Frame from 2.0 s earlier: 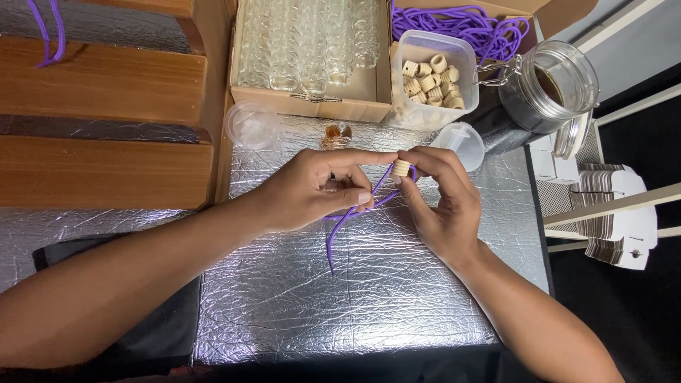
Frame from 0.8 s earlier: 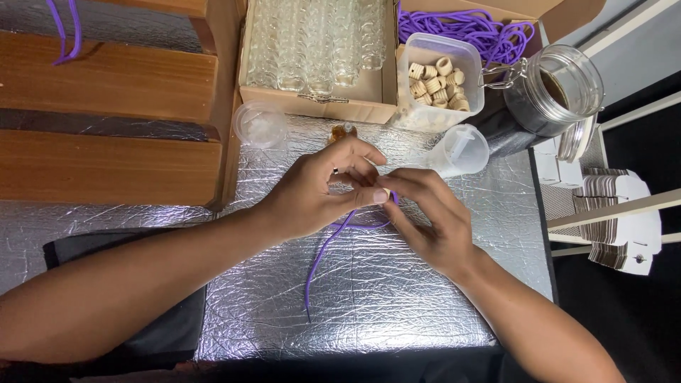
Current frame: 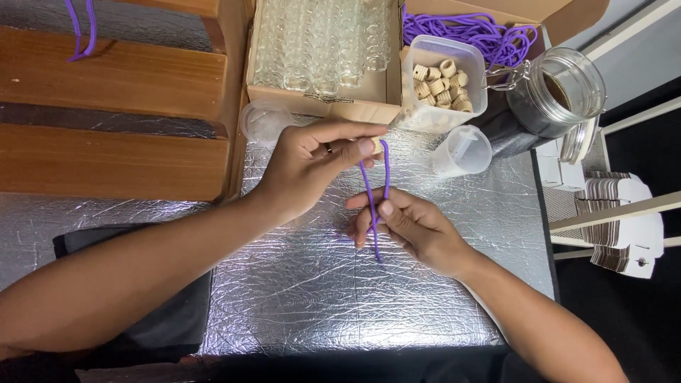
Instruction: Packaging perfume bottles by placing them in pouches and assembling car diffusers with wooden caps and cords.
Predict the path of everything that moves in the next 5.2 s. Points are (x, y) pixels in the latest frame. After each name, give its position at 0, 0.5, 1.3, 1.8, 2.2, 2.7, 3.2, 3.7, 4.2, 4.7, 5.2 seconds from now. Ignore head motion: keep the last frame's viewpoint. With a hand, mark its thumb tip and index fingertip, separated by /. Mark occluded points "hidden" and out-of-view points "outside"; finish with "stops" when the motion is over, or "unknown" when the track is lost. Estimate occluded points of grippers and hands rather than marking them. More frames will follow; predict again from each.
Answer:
wooden diffuser cap: (377, 146) (372, 138) (369, 130) (367, 127) (366, 127) (364, 127) (362, 125) (361, 125) (366, 134) (373, 175) (361, 174)
purple cord: (378, 191) (370, 203) (363, 203) (361, 199) (360, 199) (360, 199) (359, 198) (357, 198) (358, 204) (362, 234) (348, 233)
left hand: (371, 149)/(383, 130) (372, 135)/(380, 116) (364, 124)/(372, 114) (361, 121)/(368, 112) (361, 121)/(368, 111) (362, 122)/(370, 112) (359, 118)/(364, 110) (359, 116)/(363, 110) (365, 127)/(369, 118) (368, 179)/(380, 158) (360, 179)/(368, 180)
right hand: (382, 200)/(347, 202) (355, 256)/(348, 262) (350, 263)/(335, 261) (353, 275)/(336, 262) (352, 285)/(336, 261) (353, 287)/(336, 263) (352, 288)/(335, 263) (351, 287)/(335, 263) (351, 283)/(336, 258) (387, 194)/(386, 181) (359, 250)/(346, 249)

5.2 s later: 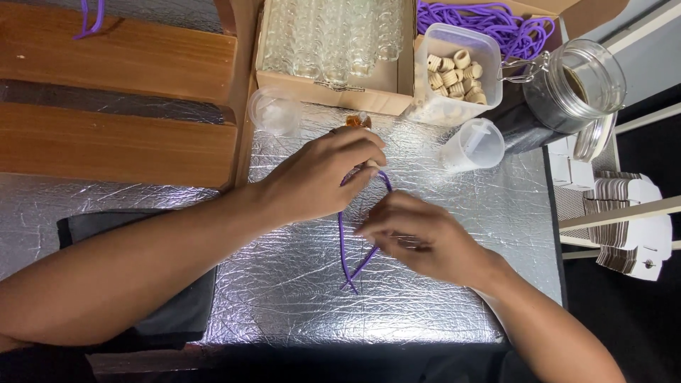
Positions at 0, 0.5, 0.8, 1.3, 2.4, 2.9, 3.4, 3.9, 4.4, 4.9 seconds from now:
purple cord: (356, 223) (383, 199) (393, 188) (387, 192) stops
left hand: (371, 169)/(379, 171) (369, 200)/(375, 221) (362, 200)/(380, 209) (380, 191)/(401, 199) (384, 173)/(388, 167) (382, 171)/(385, 170) (379, 182)/(382, 181) (376, 177)/(385, 172) (377, 181)/(386, 165) (381, 177)/(385, 185)
right hand: (368, 242)/(355, 239) (356, 275)/(336, 278) (357, 250)/(343, 248) (390, 195)/(380, 201) (387, 180)/(381, 176) (396, 180)/(397, 161) (393, 184)/(389, 175) (392, 172)/(390, 163) (399, 171)/(394, 168) (404, 175)/(401, 174)

